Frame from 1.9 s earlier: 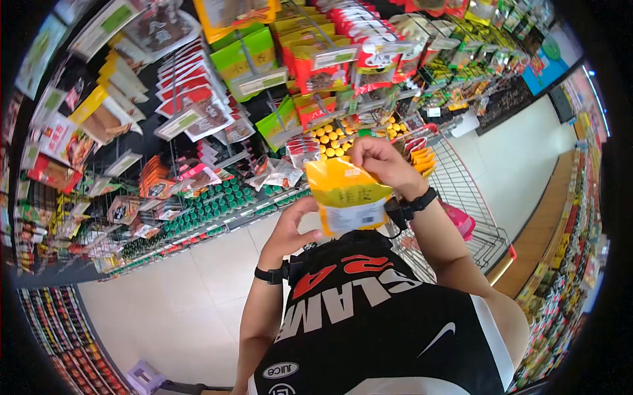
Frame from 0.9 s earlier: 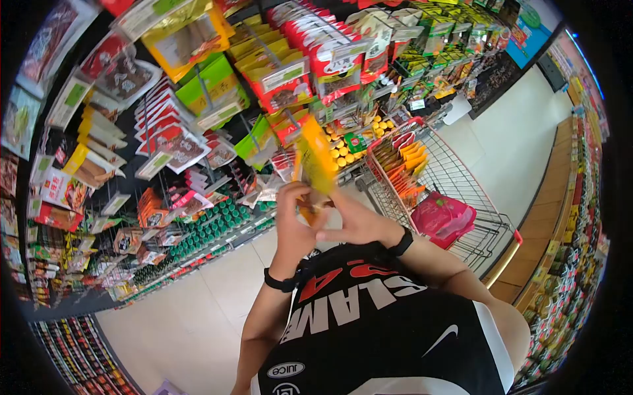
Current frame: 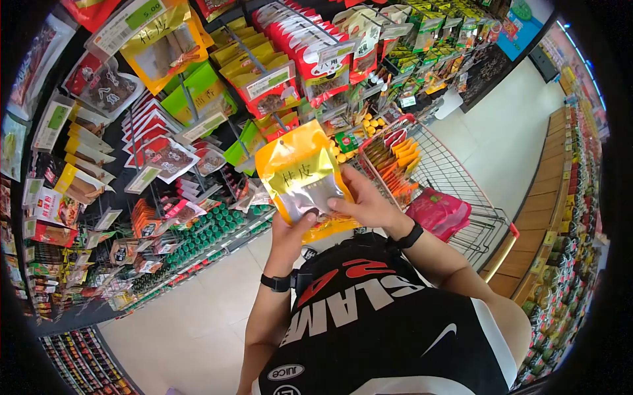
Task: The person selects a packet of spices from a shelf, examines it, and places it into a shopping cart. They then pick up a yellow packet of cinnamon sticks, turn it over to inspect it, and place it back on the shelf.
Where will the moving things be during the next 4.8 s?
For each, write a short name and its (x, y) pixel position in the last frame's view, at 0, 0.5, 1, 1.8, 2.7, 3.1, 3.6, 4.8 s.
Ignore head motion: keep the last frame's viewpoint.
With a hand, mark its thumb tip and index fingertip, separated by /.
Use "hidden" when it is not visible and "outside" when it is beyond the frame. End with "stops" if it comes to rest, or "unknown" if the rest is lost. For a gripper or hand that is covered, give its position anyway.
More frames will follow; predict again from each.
yellow cinnamon packet: (306, 181) (270, 193) (228, 218) (208, 107) (183, 81) (179, 72) (171, 59) (170, 41)
clear price tag holder: (129, 25) (129, 25) (129, 25) (129, 25) (116, 12) (116, 8) (129, 23) (129, 23)
left hand: (313, 215)/(306, 196) (282, 225)/(271, 205) (240, 247)/(222, 231) (106, 254)/(75, 209) (106, 74)/(79, 40) (116, 81)/(87, 41) (191, 170)/(169, 129) (313, 271)/(313, 256)
right hand: (328, 203)/(325, 177) (286, 216)/(283, 199) (236, 245)/(228, 226) (225, 121)/(226, 86) (203, 79)/(206, 51) (195, 67)/(199, 41) (181, 65)/(178, 25) (280, 280)/(268, 270)

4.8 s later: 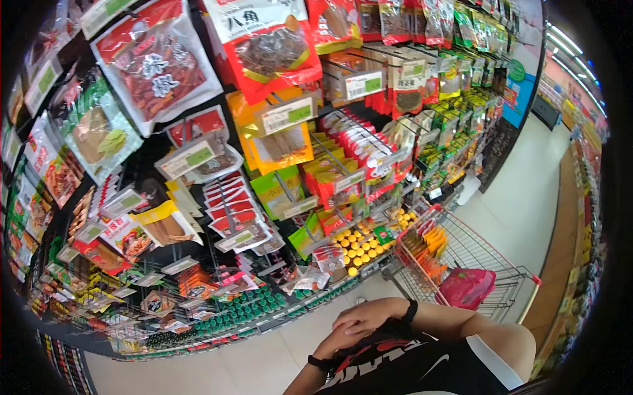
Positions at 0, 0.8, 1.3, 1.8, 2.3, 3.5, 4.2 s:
yellow cinnamon packet: hidden hidden (443, 251) (443, 251) (448, 241) (333, 266) (320, 293)
left hand: (370, 330)/(369, 319) (409, 291)/(409, 281) (453, 272)/(453, 270) (458, 273)/(457, 266) (459, 274)/(458, 267) (364, 291)/(351, 280) (331, 321)/(314, 313)
right hand: (347, 334)/(335, 328) (388, 276)/(373, 287) (440, 259)/(435, 261) (437, 246)/(436, 244) (451, 235)/(448, 233) (378, 304)/(373, 271) (350, 313)/(342, 298)

